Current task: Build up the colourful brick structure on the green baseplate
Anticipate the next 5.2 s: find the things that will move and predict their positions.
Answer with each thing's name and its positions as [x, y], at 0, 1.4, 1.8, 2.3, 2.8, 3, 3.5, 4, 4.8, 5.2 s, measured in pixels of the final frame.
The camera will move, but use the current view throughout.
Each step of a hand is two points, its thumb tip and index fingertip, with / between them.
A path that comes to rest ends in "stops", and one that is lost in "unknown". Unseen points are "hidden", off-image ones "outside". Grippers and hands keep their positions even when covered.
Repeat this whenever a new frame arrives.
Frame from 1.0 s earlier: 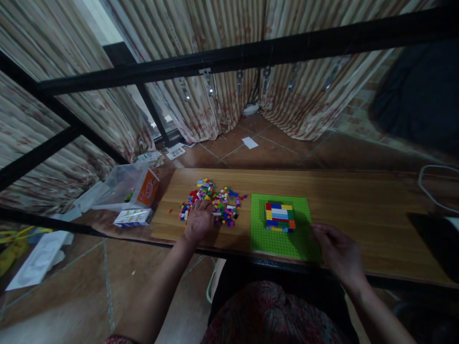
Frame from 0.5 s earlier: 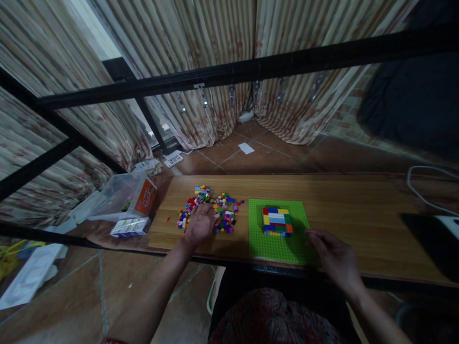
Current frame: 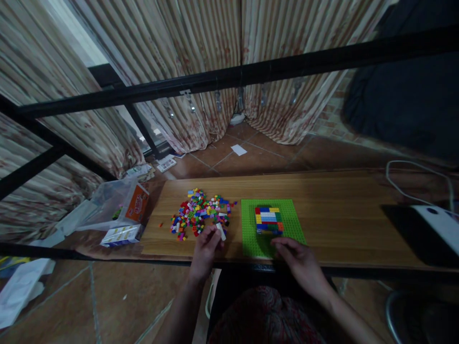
long white brick: [221, 231] [215, 224] [249, 240] [265, 235] [262, 230] stops
left hand: [222, 230]/[222, 232] [215, 226]/[213, 219] [254, 247]/[250, 235] [251, 234]/[252, 230] [254, 230]/[255, 227] [254, 230]/[255, 226] [255, 230]/[255, 227] [255, 231]/[258, 231] [257, 233]/[259, 238] [257, 232]/[260, 236]
right hand: [277, 243]/[273, 243] [219, 225]/[218, 226] [251, 245]/[249, 245] [274, 237]/[269, 238] [271, 231]/[271, 232] [273, 230]/[274, 232] [276, 225]/[283, 212] [274, 226]/[277, 212] stops

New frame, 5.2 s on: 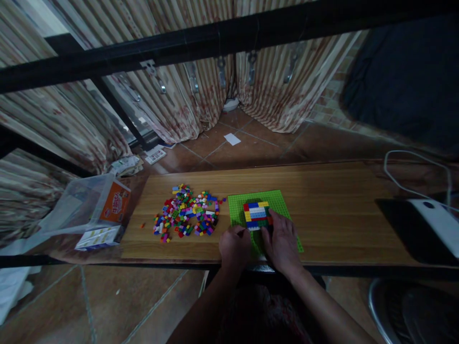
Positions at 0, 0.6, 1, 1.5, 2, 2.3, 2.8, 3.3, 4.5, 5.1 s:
left hand: [245, 232]/[249, 236] [244, 232]/[250, 236] [207, 240]/[213, 237] [152, 247]/[148, 238] [163, 219]/[156, 213] [168, 216]/[162, 211] [173, 215]/[167, 210] [171, 216]/[171, 211] [155, 223]/[161, 217] [152, 222]/[160, 217]
right hand: [264, 228]/[269, 211] [264, 230]/[271, 213] [263, 231]/[272, 213] [236, 238]/[235, 223] [212, 260]/[205, 254] [211, 255]/[205, 251] [209, 239]/[203, 231] [217, 222]/[212, 216] [205, 214]/[203, 217] [262, 249]/[259, 249]

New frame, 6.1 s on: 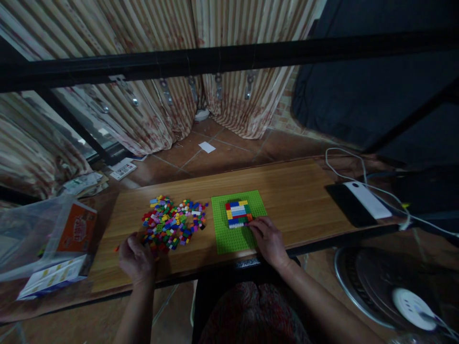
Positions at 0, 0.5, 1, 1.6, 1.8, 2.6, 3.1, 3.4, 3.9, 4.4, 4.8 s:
small pink brick: [246, 225] [246, 224] hidden hidden hidden hidden hidden hidden [212, 232] [250, 223] [247, 222]
left hand: [132, 240]/[139, 235] [132, 239]/[139, 236] [219, 230]/[212, 214] [243, 223]/[238, 208] [241, 225]/[237, 209] [217, 241]/[215, 226] [158, 262]/[150, 253] [142, 264]/[128, 257] [154, 232]/[143, 228] [154, 231]/[148, 227] [154, 232]/[150, 227]
right hand: [252, 226]/[246, 226] [250, 224]/[245, 225] [258, 224]/[257, 219] [252, 221]/[251, 215] [252, 221]/[250, 217] [256, 223]/[256, 217] [202, 230]/[204, 226] [198, 228]/[204, 226] [213, 232]/[211, 234] [254, 221]/[253, 225] [250, 219]/[250, 224]

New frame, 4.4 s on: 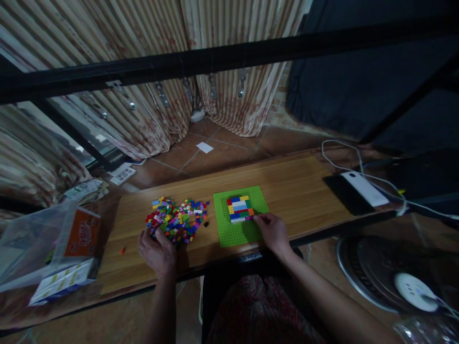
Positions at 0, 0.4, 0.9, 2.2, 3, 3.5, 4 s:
left hand: [158, 231]/[152, 227] [158, 232]/[153, 227] [159, 232]/[154, 227] [161, 232]/[155, 228] [159, 234]/[154, 229] [156, 239]/[151, 232] [139, 250]/[145, 238]
right hand: [255, 215]/[254, 219] [251, 214]/[251, 219] [254, 215]/[249, 218] [247, 215]/[252, 220] [243, 241]/[240, 240] [242, 241]/[241, 241] [194, 256]/[191, 259]

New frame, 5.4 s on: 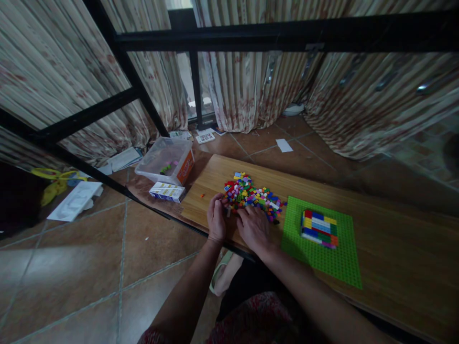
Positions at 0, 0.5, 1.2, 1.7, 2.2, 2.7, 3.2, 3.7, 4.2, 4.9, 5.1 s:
short white brick: hidden hidden hidden [235, 210] [235, 214] [319, 254] [328, 242] [329, 239] [324, 237] [321, 235] [319, 235]
left hand: [217, 201]/[222, 195] [215, 199]/[221, 195] [221, 198]/[224, 196] [222, 200]/[224, 197] [220, 200]/[223, 196] [251, 217]/[249, 209] [311, 237]/[316, 222] [318, 236]/[324, 224] [320, 237]/[323, 224] [318, 236]/[322, 224] [316, 234]/[323, 225]
right hand: [239, 218]/[238, 216] [230, 213]/[229, 212] [232, 209]/[230, 210] [245, 213]/[242, 213] [239, 217]/[237, 220] [331, 258]/[321, 255] [340, 244]/[334, 247] [342, 240]/[336, 245] [339, 239]/[331, 241] [335, 235]/[332, 238] [334, 235]/[333, 238]

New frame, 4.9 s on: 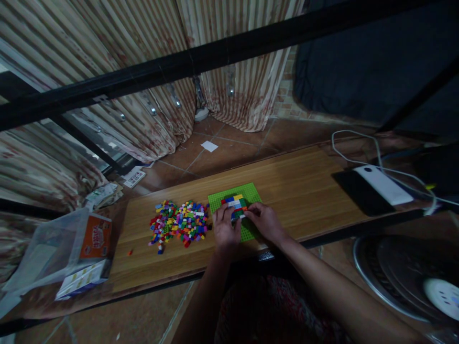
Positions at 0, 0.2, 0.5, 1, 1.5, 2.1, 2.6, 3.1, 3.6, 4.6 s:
narrow white brick: [199, 214] [199, 214] [199, 214] [199, 214] [199, 214] [199, 214] [209, 217] [220, 220] [232, 223] [241, 215]
left hand: [239, 219]/[236, 209] [236, 220]/[236, 209] [237, 215]/[235, 210] [238, 215]/[235, 210] [240, 214]/[235, 209] [240, 215]/[235, 209] [205, 216]/[209, 211] [197, 208]/[200, 209] [233, 224]/[235, 223] [242, 219]/[243, 219]

